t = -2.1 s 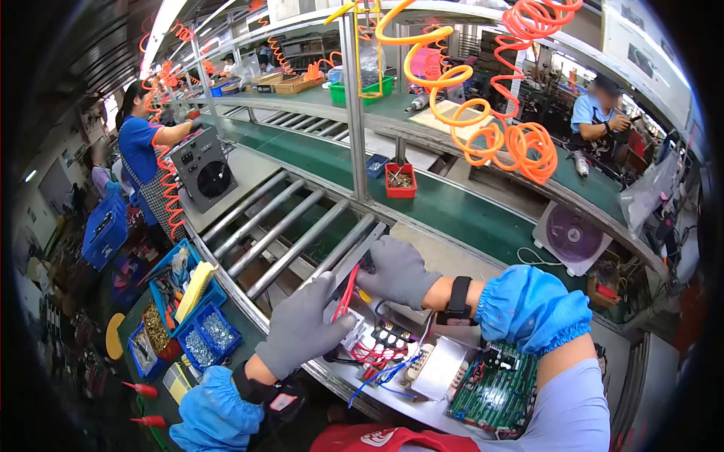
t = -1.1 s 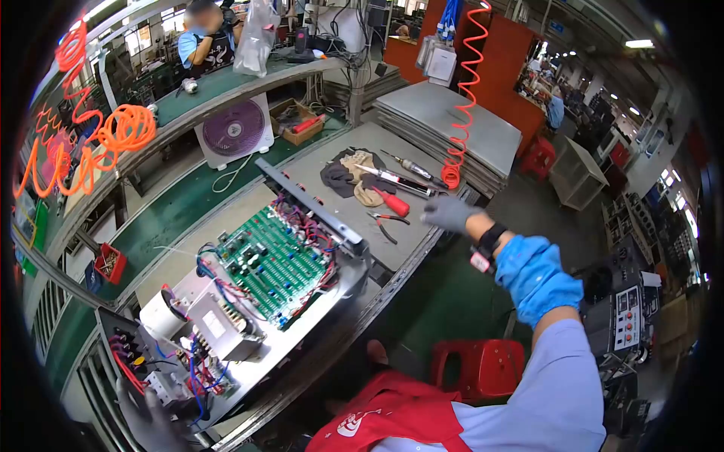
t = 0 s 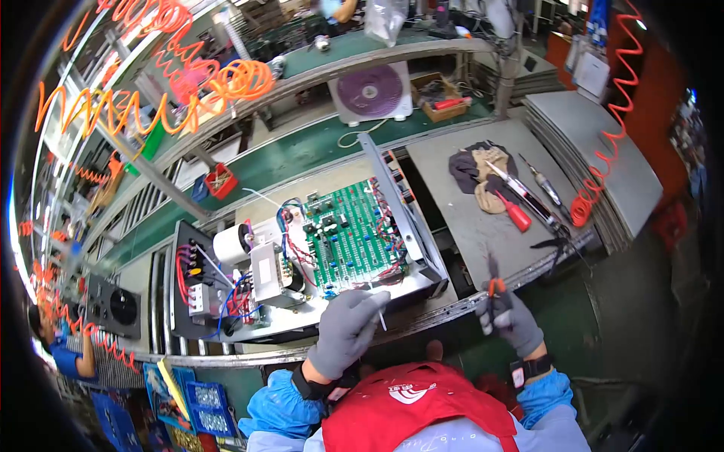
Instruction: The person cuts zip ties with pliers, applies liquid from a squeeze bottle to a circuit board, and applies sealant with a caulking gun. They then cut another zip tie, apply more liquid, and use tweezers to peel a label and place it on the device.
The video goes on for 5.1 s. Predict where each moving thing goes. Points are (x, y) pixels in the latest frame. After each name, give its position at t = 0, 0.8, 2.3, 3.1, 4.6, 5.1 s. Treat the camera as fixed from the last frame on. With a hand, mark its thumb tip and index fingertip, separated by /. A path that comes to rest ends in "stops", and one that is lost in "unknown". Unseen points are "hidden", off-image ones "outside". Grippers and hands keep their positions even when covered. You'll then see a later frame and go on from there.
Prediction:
orange-handled cutting pliers: (496, 285) (398, 314) (277, 298) (298, 254) (288, 215) (408, 348)
white zip tie tail: (381, 318) (363, 321) hidden hidden hidden hidden
white zip tie tail: (261, 197) (261, 197) (261, 197) (261, 197) (262, 177) hidden
left hand: (373, 312)/(386, 293) (362, 323)/(372, 310) (198, 283)/(211, 271) (260, 248)/(264, 244) (259, 192)/(263, 195) (99, 281)/(92, 273)
right hand: (501, 323)/(484, 289) (400, 339)/(410, 300) (273, 326)/(257, 282) (304, 271)/(284, 233) (295, 237)/(297, 216) (405, 371)/(412, 345)

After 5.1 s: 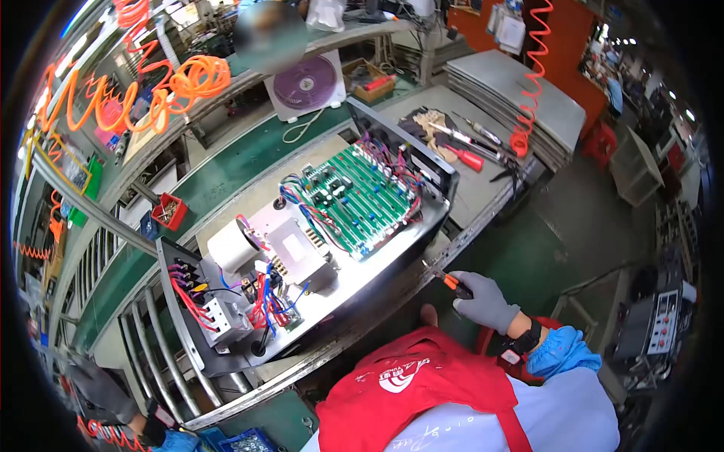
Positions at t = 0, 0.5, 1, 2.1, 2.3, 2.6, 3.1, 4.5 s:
orange-handled cutting pliers: (448, 279) (439, 305) (468, 309) (387, 238) (387, 233) (387, 226) (444, 269) (456, 192)
red squeeze bottle: (468, 159) (468, 159) (468, 159) (468, 159) (468, 159) (468, 159) (468, 159) (501, 89)
left hand: (80, 353)/(69, 346) (319, 381)/(311, 381) (399, 232)/(388, 227) (384, 221)/(371, 212) (381, 222)/(369, 214) (381, 222)/(370, 214) (390, 233)/(382, 227) (177, 383)/(177, 374)
right hand: (458, 298)/(452, 273) (452, 324)/(445, 308) (484, 322)/(477, 310) (425, 256)/(409, 256) (424, 249)/(407, 253) (422, 243)/(408, 245) (460, 279)/(453, 269) (525, 90)/(509, 94)

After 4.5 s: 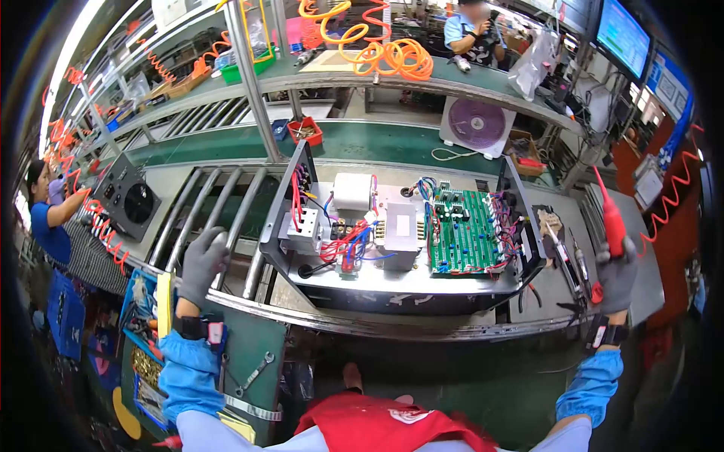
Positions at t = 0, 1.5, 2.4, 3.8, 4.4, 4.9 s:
red squeeze bottle: (613, 224) (432, 286) (436, 276) (449, 205) (351, 176) (351, 174)
left hand: (222, 238)/(227, 233) (307, 192)/(301, 170) (307, 192)/(301, 170) (288, 186)/(284, 178) stops
right hand: (628, 235)/(616, 231) (428, 302)/(446, 278) (431, 291)/(445, 269) (462, 224)/(472, 199) (350, 190)/(364, 169) (352, 189)/(366, 166)

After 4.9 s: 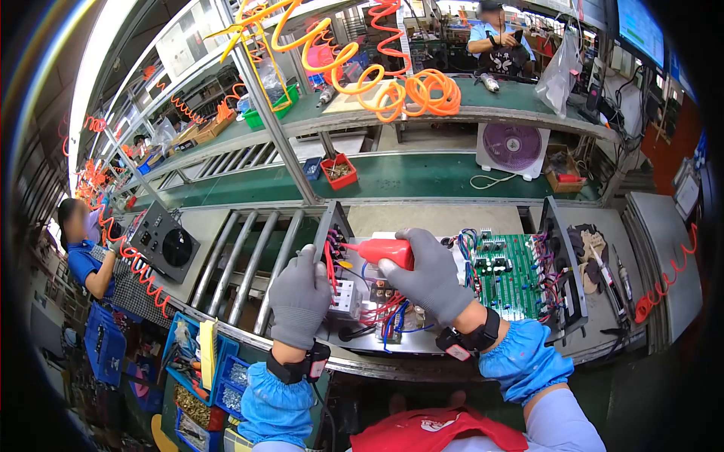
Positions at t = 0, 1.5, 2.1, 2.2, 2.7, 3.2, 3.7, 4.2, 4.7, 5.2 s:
red squeeze bottle: (384, 252) (432, 254) (458, 256) (459, 257) (469, 251) (468, 251) (549, 328) (538, 350) (529, 342) (529, 338)
left hand: (317, 265)/(313, 249) (347, 278)/(324, 269) (358, 256)/(343, 256) (363, 258)/(350, 251) (349, 264)/(328, 249) (355, 259)/(342, 236) (359, 281)/(323, 242) (351, 274)/(319, 245) stops
right hand: (385, 266)/(399, 238) (436, 268)/(452, 244) (477, 262)/(473, 253) (478, 262)/(469, 253) (490, 256)/(476, 247) (489, 256)/(473, 247) (566, 340)/(559, 320) (532, 363)/(554, 344) (522, 356)/(545, 336) (523, 355)/(545, 335)

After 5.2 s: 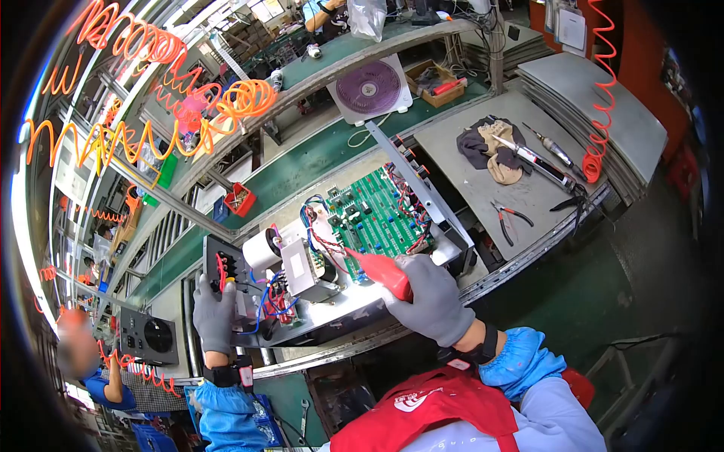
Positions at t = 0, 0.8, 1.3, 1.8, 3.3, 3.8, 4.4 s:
red squeeze bottle: (384, 272) (466, 295) (429, 317) (420, 319) (446, 311) (438, 300) (445, 303)
right hand: (391, 291)/(400, 262) (468, 312)/(490, 285) (431, 333)/(453, 311) (422, 334)/(445, 316) (445, 324)/(468, 319) (437, 314)/(458, 309) (442, 314)/(465, 310)

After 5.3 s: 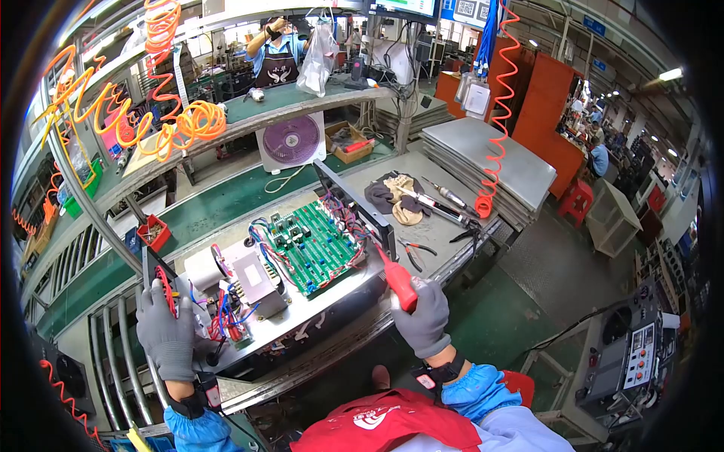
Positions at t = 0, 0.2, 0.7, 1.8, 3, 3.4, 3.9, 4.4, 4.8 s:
red squeeze bottle: (399, 284) (399, 283) (408, 280) (419, 267) (420, 268) (423, 269) (398, 313) (383, 307) (383, 324)
right hand: (398, 295)/(414, 280) (398, 295)/(414, 281) (406, 296)/(428, 280) (415, 278)/(434, 262) (415, 278)/(433, 262) (421, 279)/(436, 264) (395, 322)/(408, 306) (380, 315)/(390, 304) (383, 329)/(393, 315)

